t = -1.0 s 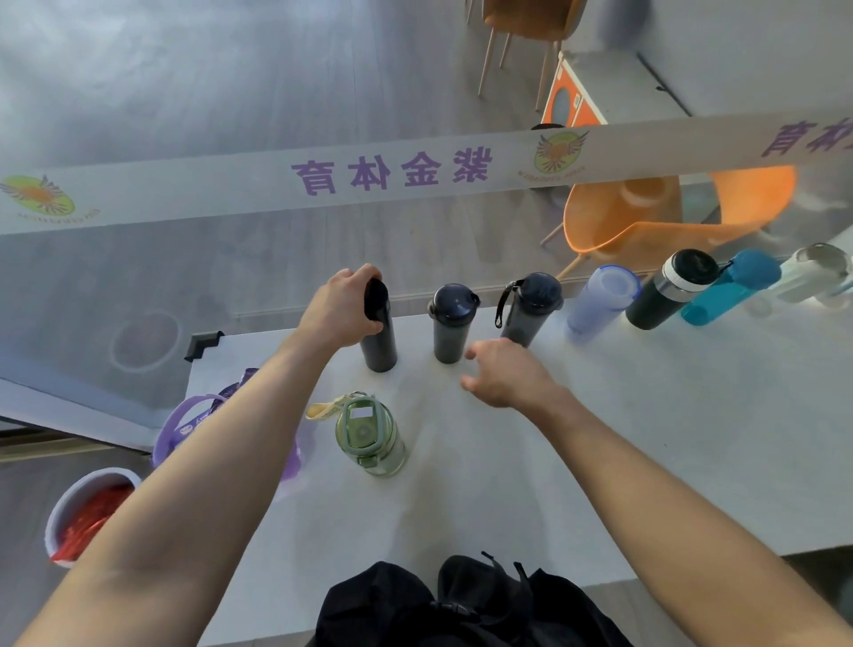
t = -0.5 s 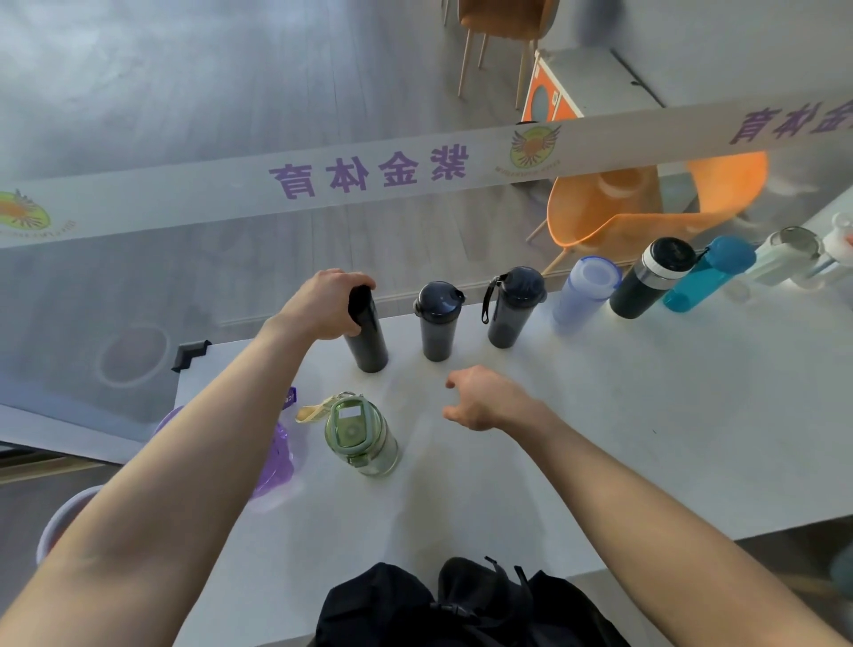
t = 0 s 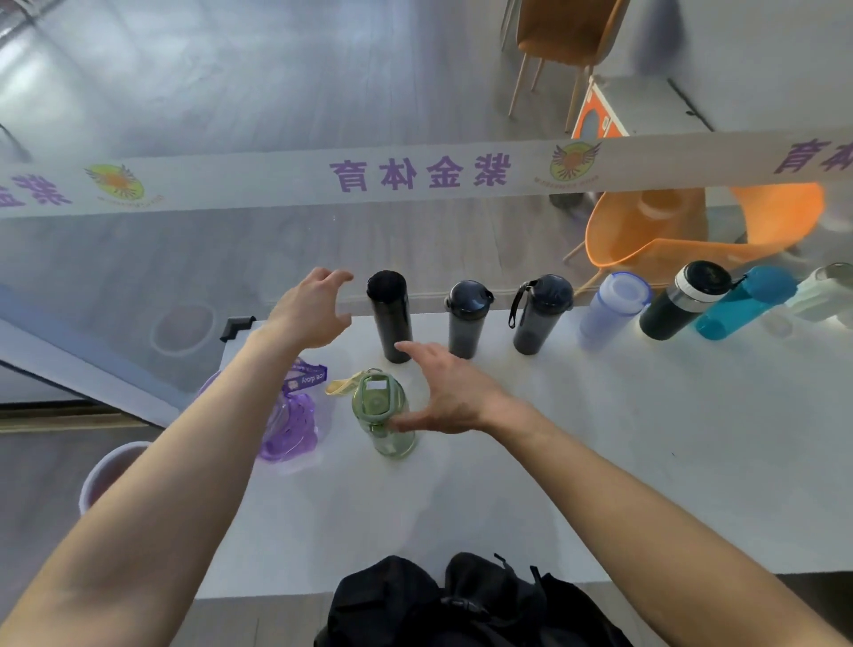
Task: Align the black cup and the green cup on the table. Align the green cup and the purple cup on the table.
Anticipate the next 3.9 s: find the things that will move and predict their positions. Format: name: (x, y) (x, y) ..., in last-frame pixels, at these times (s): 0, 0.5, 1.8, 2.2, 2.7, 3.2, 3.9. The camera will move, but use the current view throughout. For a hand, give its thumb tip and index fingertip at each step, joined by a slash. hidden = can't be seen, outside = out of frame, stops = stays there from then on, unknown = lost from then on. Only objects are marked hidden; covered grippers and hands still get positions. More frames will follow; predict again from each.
green bottle with yellow strap: (382, 414) (374, 403) (325, 320) stops
purple bottle with handle: (280, 419) (248, 420) (194, 363) (207, 360) (224, 348) (239, 333) (221, 327)
left hand: (350, 314)/(351, 273) (280, 443)/(263, 380) (238, 401)/(246, 331) (240, 384)/(248, 328) (251, 367)/(259, 314) (249, 352)/(266, 303) (319, 338)/(322, 262)
right hand: (390, 423)/(403, 341) (349, 411)/(353, 356) (291, 339)/(334, 265) (321, 450)/(341, 429) (317, 447)/(331, 429) (311, 438)/(325, 420) (342, 438)/(358, 419)

